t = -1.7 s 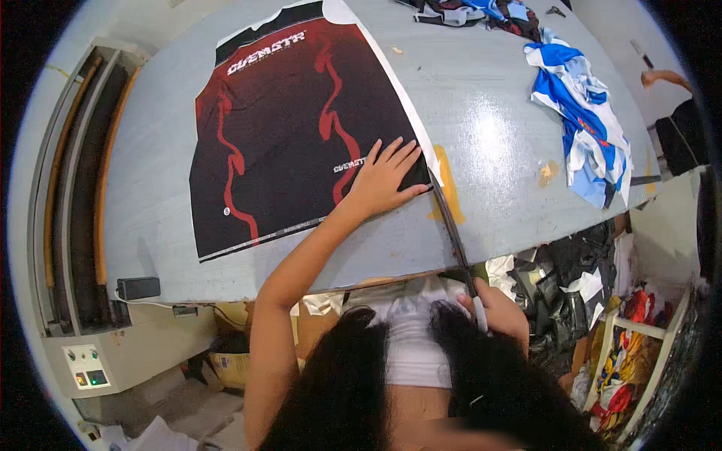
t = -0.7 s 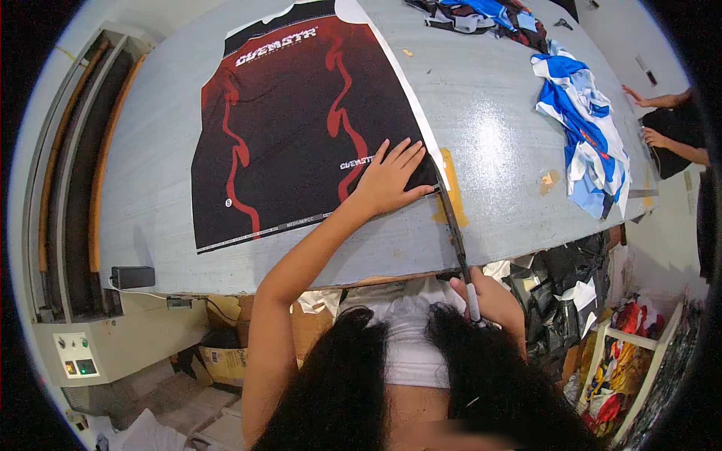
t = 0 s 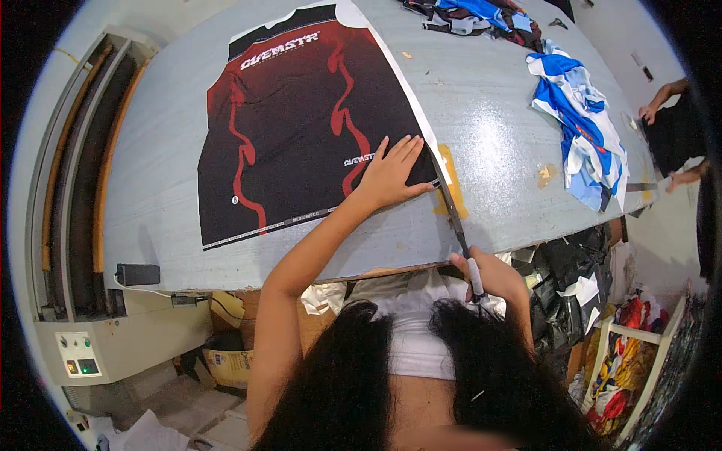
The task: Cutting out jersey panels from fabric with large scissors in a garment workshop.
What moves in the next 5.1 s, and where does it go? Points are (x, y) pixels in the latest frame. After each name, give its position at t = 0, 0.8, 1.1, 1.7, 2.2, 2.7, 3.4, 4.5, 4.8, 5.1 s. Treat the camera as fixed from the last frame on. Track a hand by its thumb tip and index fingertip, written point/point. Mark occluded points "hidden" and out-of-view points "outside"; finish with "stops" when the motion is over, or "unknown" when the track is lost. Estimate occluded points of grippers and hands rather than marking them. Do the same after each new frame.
large tailor's scissors: (460, 231) (454, 220) (453, 214) (450, 203) (445, 196) (442, 186) (440, 180) (442, 184) (441, 181) (440, 177)
left hand: (430, 188)/(420, 141) (430, 188)/(417, 142) (431, 189)/(418, 141) (417, 172)/(418, 145) stops
right hand: (452, 257)/(471, 270) (444, 242)/(460, 261) (444, 236)/(459, 256) (438, 213)/(454, 241) (433, 204)/(451, 234) (432, 197)/(451, 223) (426, 191)/(444, 212) (431, 195)/(448, 217) (429, 195)/(447, 212) (427, 190)/(445, 212)

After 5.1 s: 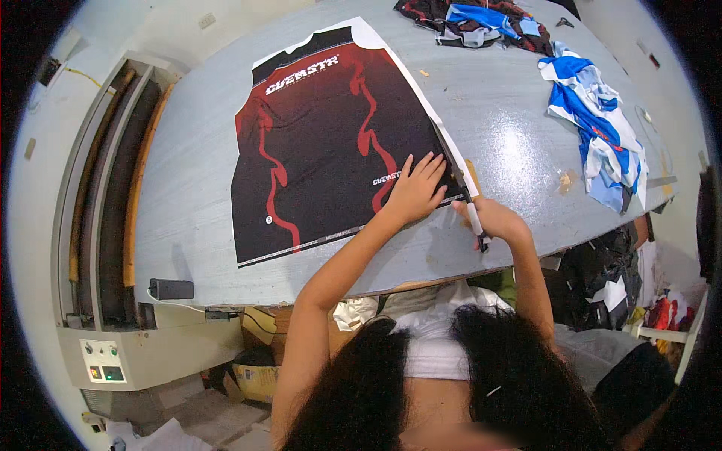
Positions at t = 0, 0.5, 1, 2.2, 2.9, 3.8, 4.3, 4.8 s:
large tailor's scissors: (465, 191) (463, 186) (464, 181) (464, 174) (459, 165) (455, 157) (448, 147) (439, 133)
right hand: (453, 205)/(471, 225) (453, 197)/(474, 222) (455, 191)/(471, 212) (463, 186)/(470, 206) (458, 175)/(467, 196) (451, 169)/(460, 188) (443, 158)/(453, 174) (435, 144)/(445, 166)

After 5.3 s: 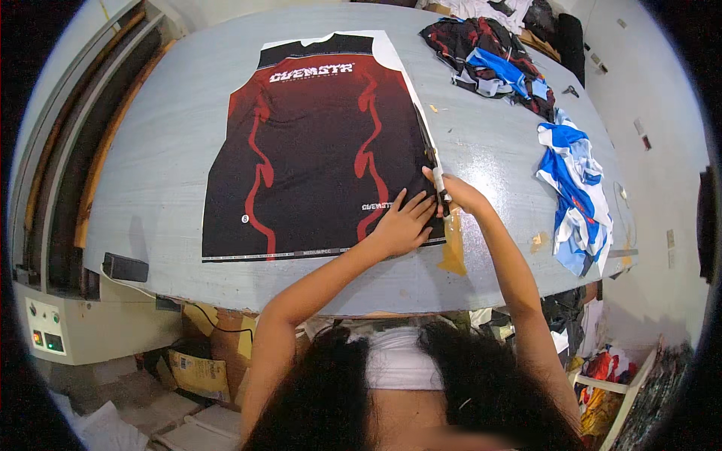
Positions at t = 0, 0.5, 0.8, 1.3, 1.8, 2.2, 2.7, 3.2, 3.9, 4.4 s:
large tailor's scissors: (433, 161) (430, 151) (434, 152) (428, 142) (424, 132) (423, 126) (420, 119) (415, 112) (412, 97) (467, 157)
right hand: (425, 171)/(431, 196) (421, 160)/(435, 187) (423, 165)/(436, 179) (416, 150)/(427, 165) (411, 138)/(421, 155) (409, 132)/(419, 145) (406, 123)/(419, 137) (404, 122)/(413, 129) (403, 108)/(412, 115) (459, 167)/(469, 183)

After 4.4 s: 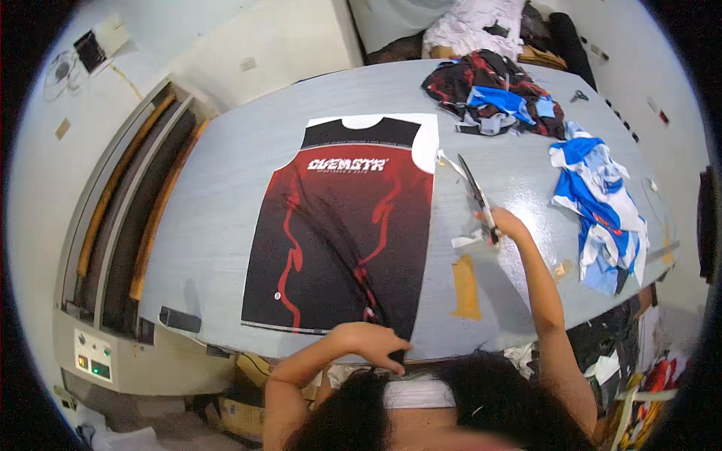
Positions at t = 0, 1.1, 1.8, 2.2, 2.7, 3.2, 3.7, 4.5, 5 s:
black and red jersey panel: (337, 231) (352, 241) (354, 243) (350, 245) (345, 241) (344, 241) (344, 241) (341, 243) (338, 244)
large tailor's scissors: (479, 201) (558, 264) (497, 289) (471, 312) (480, 304) (482, 294) (485, 290) (486, 290) (481, 294)
left hand: (402, 366)/(417, 334) (426, 247)/(426, 236) (494, 218)/(496, 205) (421, 224)/(419, 213) (430, 255)/(424, 215) (428, 259)/(426, 216) (429, 259)/(431, 222) unknown
right hand: (473, 213)/(486, 226) (569, 285)/(555, 297) (530, 320)/(504, 336) (481, 343)/(478, 352) (495, 342)/(493, 339) (497, 322)/(497, 323) (500, 320)/(508, 320) (497, 317)/(510, 319) (488, 321)/(501, 326)

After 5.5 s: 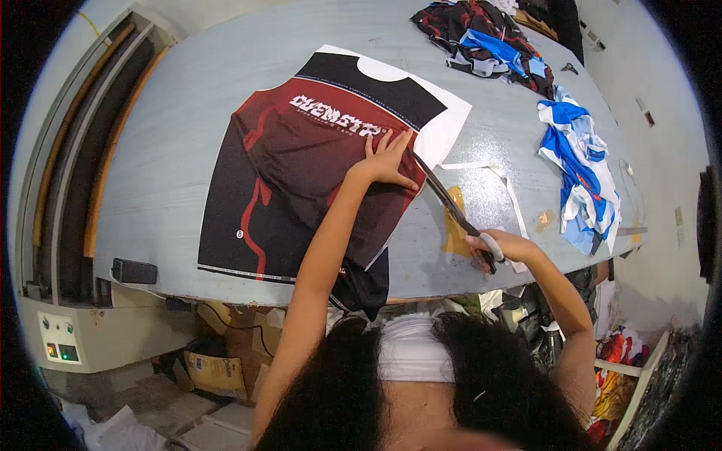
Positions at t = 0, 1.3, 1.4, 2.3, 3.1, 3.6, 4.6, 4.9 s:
black and red jersey panel: (316, 167) hidden hidden (314, 160) (312, 180) (317, 178) (307, 184) (304, 185)
large tailor's scissors: (458, 214) (451, 214) (452, 213) (455, 210) (451, 197) (436, 179) (421, 160) (420, 162)
right hand: (466, 237)/(484, 260) (452, 239)/(459, 253) (452, 240)/(459, 253) (460, 235)/(466, 251) (462, 222)/(477, 233) (440, 191)/(453, 210) (426, 176)/(445, 196) (424, 180)/(442, 197)

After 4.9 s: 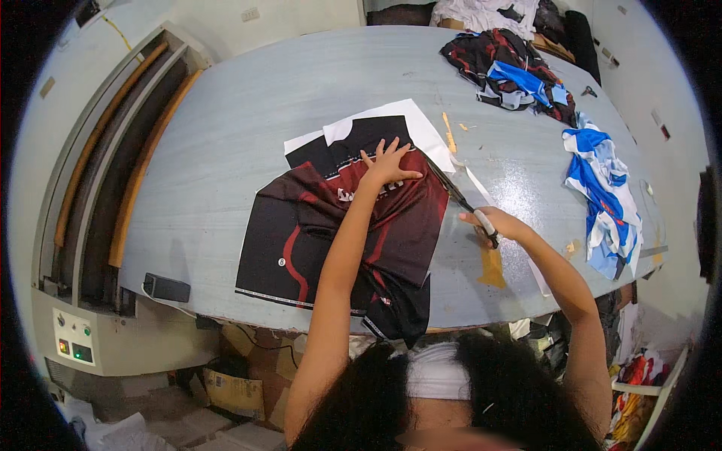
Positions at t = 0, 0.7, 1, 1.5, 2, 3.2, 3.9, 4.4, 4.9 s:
black and red jersey panel: (351, 219) (351, 220) (349, 219) (347, 218) (346, 217) hidden (342, 217) (342, 218) (334, 215)
large tailor's scissors: (458, 197) (444, 186) (439, 183) (435, 184) (422, 167) (410, 152) (412, 142) (431, 151) (562, 321)
white fabric offcut strip: (478, 187) (478, 187) (478, 187) (478, 187) (478, 187) (478, 187) (478, 187) (502, 200) (583, 307)
right hand: (462, 215)/(477, 231) (442, 197)/(464, 225) (433, 192)/(443, 215) (429, 194)/(443, 215) (410, 174)/(417, 194) (397, 157)/(402, 176) (397, 148)/(403, 165) (419, 156)/(420, 171) (547, 305)/(527, 307)

